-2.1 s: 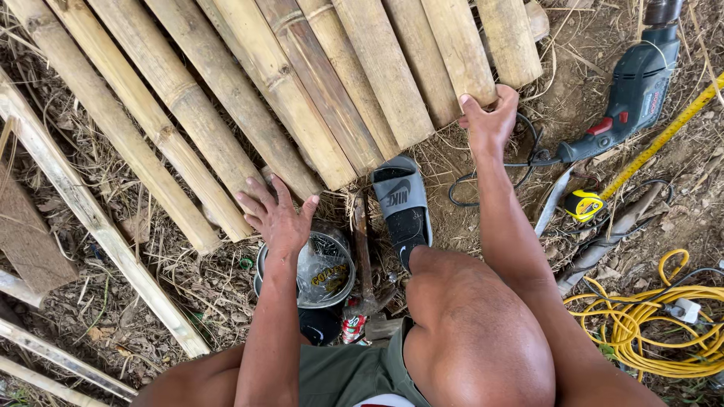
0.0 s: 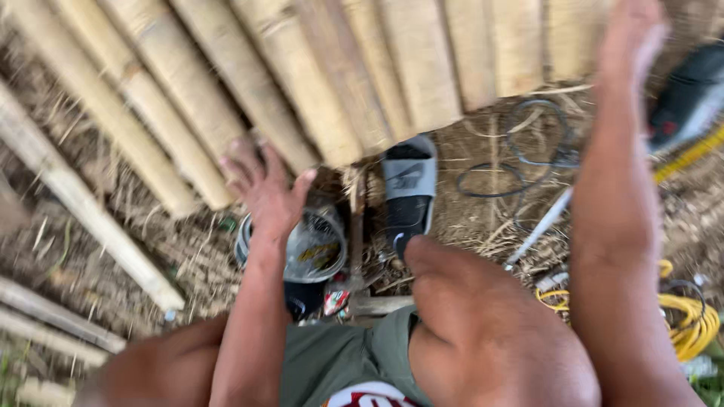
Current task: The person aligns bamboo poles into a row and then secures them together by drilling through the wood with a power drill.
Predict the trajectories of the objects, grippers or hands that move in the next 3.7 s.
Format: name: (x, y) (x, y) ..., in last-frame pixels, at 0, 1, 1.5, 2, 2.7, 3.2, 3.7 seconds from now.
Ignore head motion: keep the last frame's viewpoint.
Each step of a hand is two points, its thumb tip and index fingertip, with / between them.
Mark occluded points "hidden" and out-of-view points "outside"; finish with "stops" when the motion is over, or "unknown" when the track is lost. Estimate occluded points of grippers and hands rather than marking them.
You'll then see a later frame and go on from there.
smooth yellowish bamboo slat: (104, 113) (104, 113) (59, 104) (31, 88) (45, 90) (55, 103) (129, 84)
narrow pale bamboo slat with a knot: (145, 102) (145, 102) (103, 103) (81, 89) (94, 97) (112, 111) (155, 73)
wide tan bamboo slat: hidden (547, 23) (599, 15) (575, 9) (588, 7) outside (588, 26)
left hand: (313, 170)/(260, 140) (147, 161)/(132, 169) (142, 169)/(162, 189) (149, 173)/(150, 178) (162, 171)/(157, 173) (164, 156)/(139, 163) (167, 164)/(158, 170)

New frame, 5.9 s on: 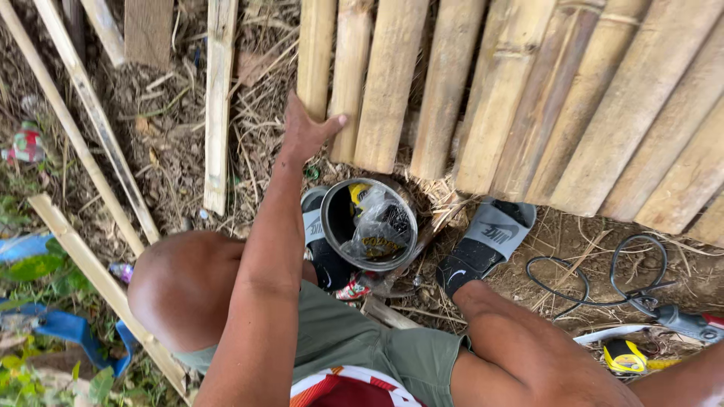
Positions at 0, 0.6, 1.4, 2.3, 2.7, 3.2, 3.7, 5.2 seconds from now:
dark teal Bosch power drill: (696, 324) (696, 324) (696, 324) (696, 324) outside outside outside (132, 202)
smooth yellowish bamboo slat: (316, 54) (317, 34) (330, 37) (322, 6) (317, 21) (312, 57) (312, 57) (330, 83)
narrow pale bamboo slat with a knot: (351, 77) (354, 55) (363, 40) (356, 24) (334, 149) stops
wide tan bamboo slat: (713, 224) (713, 224) hidden (174, 250) stops
left hand: (350, 121)/(292, 95) (349, 139)/(302, 98) (357, 142)/(296, 116) (354, 137)/(297, 117) (333, 126)/(288, 113) (309, 100)/(285, 100) (204, 111)/(191, 94) (324, 151)/(307, 122)

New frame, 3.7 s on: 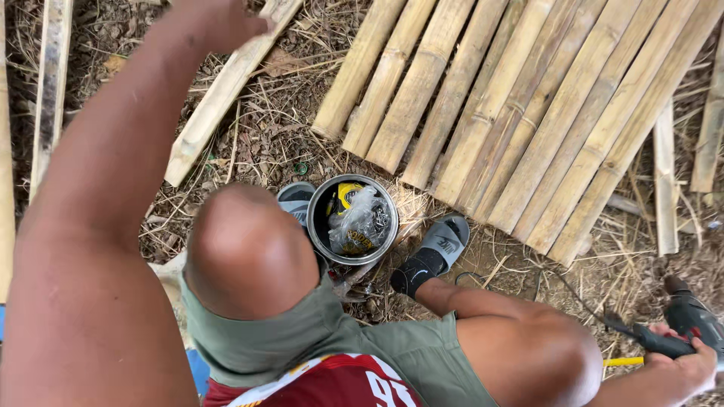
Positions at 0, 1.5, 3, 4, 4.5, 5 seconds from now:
dark teal Bosch power drill: (692, 326) (350, 70) (334, 74) stops
smooth yellowish bamboo slat: (360, 66) (351, 87) (347, 93) (346, 99) (340, 103) (339, 104)
left hand: (273, 40)/(254, 20) (335, 135)/(320, 107) stops
right hand: (712, 337)/(692, 330) (365, 99)/(371, 71) (348, 106)/(356, 65) (347, 107)/(344, 57) (357, 106)/(362, 78) (353, 105)/(366, 85)

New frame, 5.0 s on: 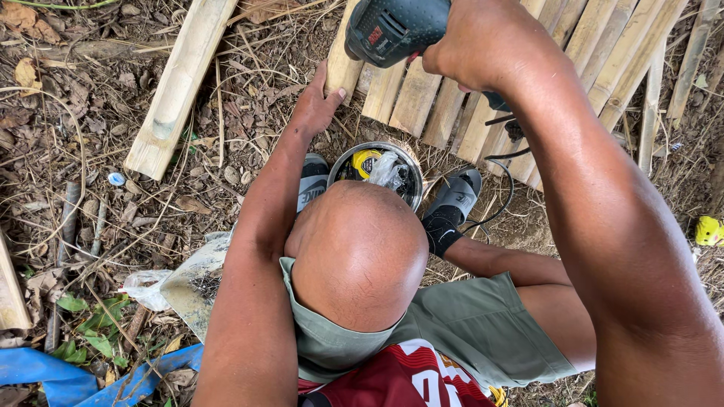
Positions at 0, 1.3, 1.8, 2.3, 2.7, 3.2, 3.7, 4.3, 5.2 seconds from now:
dark teal Bosch power drill: (402, 28) (545, 58) (497, 75) (488, 79) (487, 88) (487, 91) (485, 80) (479, 78) (478, 71)
smooth yellowish bamboo slat: (342, 54) outside outside outside outside (389, 7) (382, 30) stops
narrow pale bamboo slat with a knot: (382, 94) (382, 94) (398, 30) (397, 27) (400, 24) (412, 27) (416, 44) stops
left hand: (342, 91)/(321, 57) (387, 122)/(337, 65) (383, 121)/(336, 65) (381, 118)/(337, 61) stops
right hand: (430, 64)/(439, 38) (560, 118)/(579, 77) (523, 126)/(537, 77) (515, 127)/(528, 76) (518, 133)/(530, 85) (518, 137)/(523, 95) (514, 126)/(514, 82) (511, 123)/(512, 83) (508, 115)/(512, 82)

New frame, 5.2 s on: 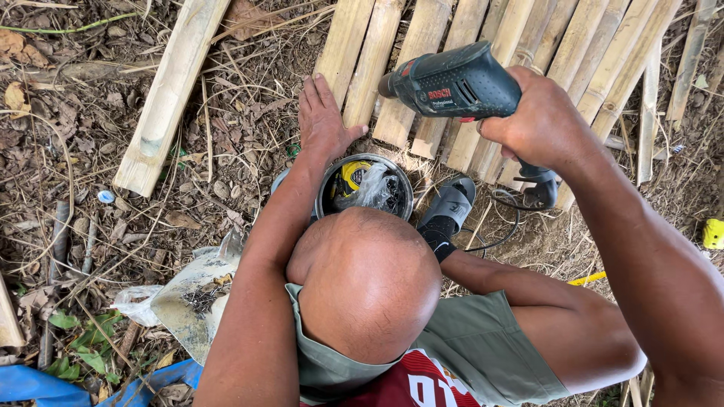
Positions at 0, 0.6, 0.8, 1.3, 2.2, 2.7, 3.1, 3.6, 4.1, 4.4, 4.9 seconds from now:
dark teal Bosch power drill: (455, 85) (454, 87) (453, 87) (445, 83) (440, 79) (441, 79) (441, 80) (445, 80) (438, 80) (438, 84) (440, 89)
right hand: (487, 130)/(491, 94) (486, 131)/(493, 91) (486, 131)/(492, 90) (474, 129)/(485, 82) (470, 123)/(478, 75) (467, 121)/(480, 78) (469, 124)/(481, 81) (473, 125)/(483, 83) (466, 122)/(476, 81) (466, 128)/(475, 86) (461, 136)/(471, 93)

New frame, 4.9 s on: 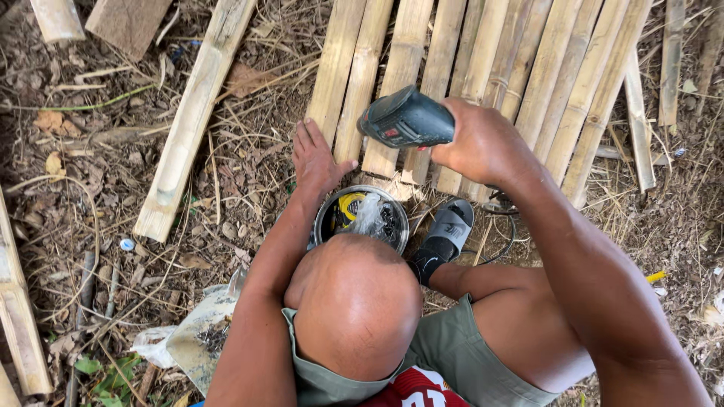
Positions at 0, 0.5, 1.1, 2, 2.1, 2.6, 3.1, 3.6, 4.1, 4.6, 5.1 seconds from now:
dark teal Bosch power drill: (409, 120) (512, 101) (576, 99) (558, 110) (558, 109) (537, 110) (476, 122) (468, 121) (462, 123) (474, 117) (468, 112)
smooth yellowish bamboo slat: (335, 66) (335, 66) (333, 66) (331, 65) (330, 64) (323, 87) stops
left hand: (356, 165)/(306, 120) (357, 172)/(307, 128) (330, 130)/(295, 108) (361, 144)/(320, 100) (360, 142)/(327, 99) (377, 173)/(381, 157) (375, 179)/(379, 159) (373, 180)/(380, 159) (369, 184)/(373, 161) stops
right hand: (434, 158)/(439, 119) (540, 155)/(534, 108) (598, 138)/(600, 118) (580, 146)/(584, 117) (582, 146)/(587, 115) (568, 152)/(571, 112) (507, 156)/(496, 126) (498, 155)/(496, 120) (483, 159)/(491, 125) (493, 148)/(498, 121) (489, 144)/(495, 117)

